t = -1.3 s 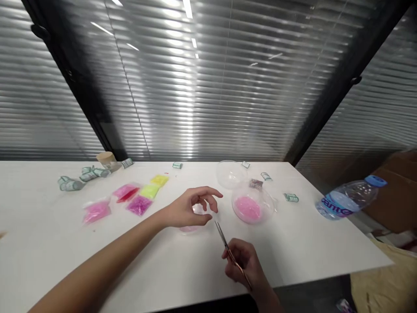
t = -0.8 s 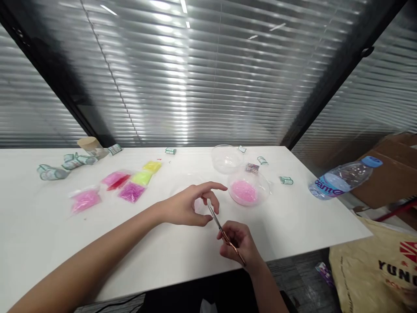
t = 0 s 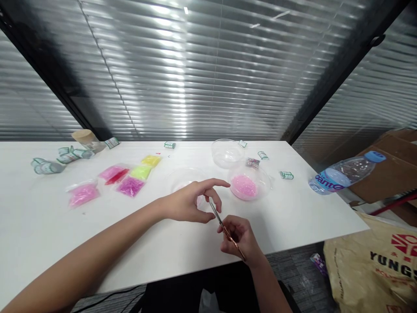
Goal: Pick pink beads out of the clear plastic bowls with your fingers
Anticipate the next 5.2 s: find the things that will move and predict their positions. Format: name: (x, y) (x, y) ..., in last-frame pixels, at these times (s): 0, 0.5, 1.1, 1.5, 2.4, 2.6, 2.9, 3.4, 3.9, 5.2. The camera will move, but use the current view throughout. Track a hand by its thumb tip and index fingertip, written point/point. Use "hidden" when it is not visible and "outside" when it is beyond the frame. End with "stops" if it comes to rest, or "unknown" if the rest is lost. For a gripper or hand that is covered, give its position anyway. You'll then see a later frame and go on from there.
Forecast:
rose-gold scissors: (226, 230) (237, 220) (253, 205) (254, 204) (250, 206) (247, 206) (235, 219) (228, 227) (229, 228) (250, 205)
left hand: (209, 218)/(230, 188) (205, 193)/(215, 172) (194, 190)/(190, 201) (190, 191)/(188, 201) (193, 187)/(196, 190) (197, 183)/(202, 186) (201, 187)/(206, 190) (212, 201)/(220, 204) (216, 209)/(222, 212) (189, 186)/(196, 189)
right hand: (215, 250)/(220, 236) (232, 229)/(231, 225) (254, 201)/(248, 209) (253, 202)/(248, 209) (245, 204)/(245, 212) (241, 207)/(241, 214) (226, 227)/(230, 225) (220, 243)/(226, 235) (219, 245)/(226, 235) (247, 205)/(243, 212)

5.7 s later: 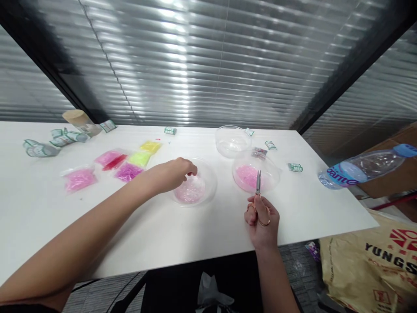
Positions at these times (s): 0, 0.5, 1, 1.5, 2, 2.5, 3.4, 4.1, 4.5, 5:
rose-gold scissors: (258, 197) (257, 198) (257, 199) (257, 201) (257, 200) (257, 200) (238, 215) (235, 220) stops
left hand: (180, 177)/(193, 179) (181, 177)/(198, 180) (184, 179)/(195, 182) (183, 196)/(194, 196) (188, 193)/(191, 202) (189, 178)/(189, 184) (202, 179)/(207, 183) (217, 194)/(223, 196) (218, 197)/(223, 201) (218, 196)/(225, 196)
right hand: (256, 195)/(249, 203) (255, 196)/(249, 202) (254, 196)/(249, 203) (255, 199)/(250, 203) (255, 199)/(250, 203) (255, 200)/(250, 203) (230, 227)/(232, 219) (223, 234)/(228, 225) stops

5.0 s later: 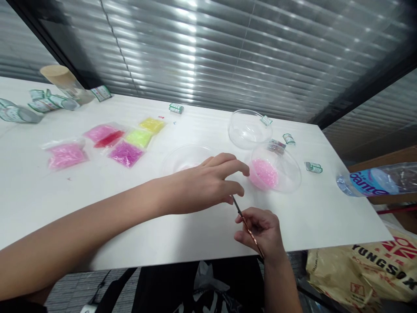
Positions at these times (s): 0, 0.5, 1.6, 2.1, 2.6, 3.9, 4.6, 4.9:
rose-gold scissors: (246, 224) (265, 207) (283, 203) (280, 203) (279, 203) (277, 204) (245, 209) (240, 213)
clear plastic bowl of pale pink beads: (194, 174) (194, 174) (194, 174) (194, 174) (184, 198) (190, 191) stops
left hand: (232, 196)/(239, 196) (201, 149)/(209, 148) (188, 161)/(193, 164) (167, 162)/(170, 160) (189, 170)/(194, 179) (187, 172)/(185, 181) (199, 158)/(207, 165) (207, 164)/(213, 174)
right hand: (230, 235)/(238, 226) (254, 212)/(254, 210) (279, 200)/(272, 204) (274, 201)/(270, 204) (272, 201)/(270, 205) (266, 203)/(267, 205) (232, 217)/(235, 215) (226, 221)/(230, 219)

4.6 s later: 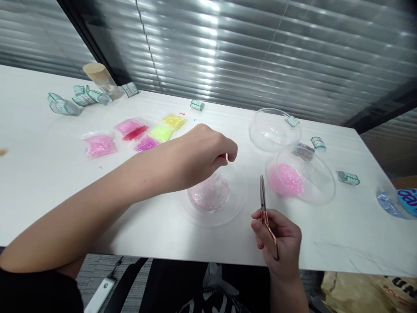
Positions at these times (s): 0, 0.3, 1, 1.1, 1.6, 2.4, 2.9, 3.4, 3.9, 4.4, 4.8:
rose-gold scissors: (265, 216) (260, 219) (255, 232) (254, 233) (253, 233) (253, 232) (314, 217) (316, 215) (317, 215) (316, 216) (306, 226)
left hand: (221, 157)/(228, 165) (231, 164)/(236, 175) (240, 192)/(248, 198) (243, 197)/(248, 201) (244, 209)/(249, 212) (242, 208)/(252, 207) (195, 164)/(203, 167) (195, 176)/(196, 176) (192, 171)/(195, 178) (202, 175)/(195, 176) (220, 179)/(213, 174)
right hand: (251, 221)/(253, 220) (243, 225)/(248, 223) (237, 248)/(244, 235) (238, 249)/(244, 235) (235, 251)/(242, 236) (234, 246)/(241, 240) (312, 215)/(302, 220) (315, 211)/(304, 220) (316, 210)/(305, 218) (314, 212)/(302, 218) (304, 229)/(291, 230)

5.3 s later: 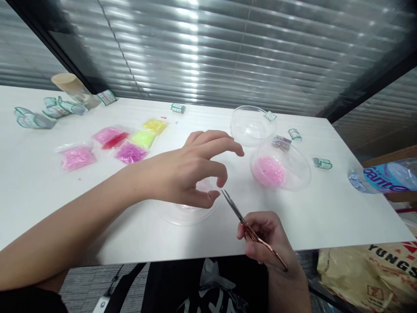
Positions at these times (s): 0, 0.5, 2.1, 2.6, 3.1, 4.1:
rose-gold scissors: (246, 226) (244, 232) (299, 197) (299, 198) (300, 202) (244, 233)
left hand: (216, 191)/(219, 192) (215, 203)/(222, 207) (197, 186)/(196, 192) (195, 181)/(197, 190) (204, 166)/(205, 170) (225, 202)/(252, 185)
right hand: (239, 253)/(239, 241) (237, 257)/(237, 246) (295, 196)/(289, 203) (292, 198)/(288, 205) (290, 201)/(288, 206) (234, 258)/(235, 246)

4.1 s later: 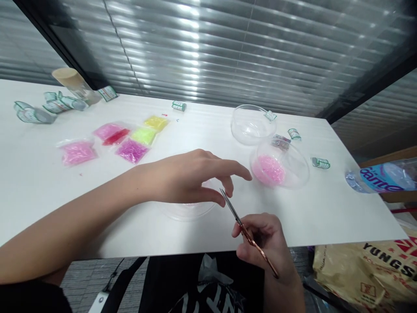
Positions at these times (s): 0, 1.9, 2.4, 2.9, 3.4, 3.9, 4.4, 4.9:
rose-gold scissors: (243, 229) (298, 194) (299, 196) (298, 200) (297, 199) (294, 201) (268, 210) (238, 214)
right hand: (233, 252)/(234, 241) (298, 190)/(291, 199) (296, 196)/(290, 199) (293, 202)/(286, 203) (294, 201)/(286, 202) (288, 202)/(282, 203) (256, 218)/(257, 214) (228, 232)/(231, 225)

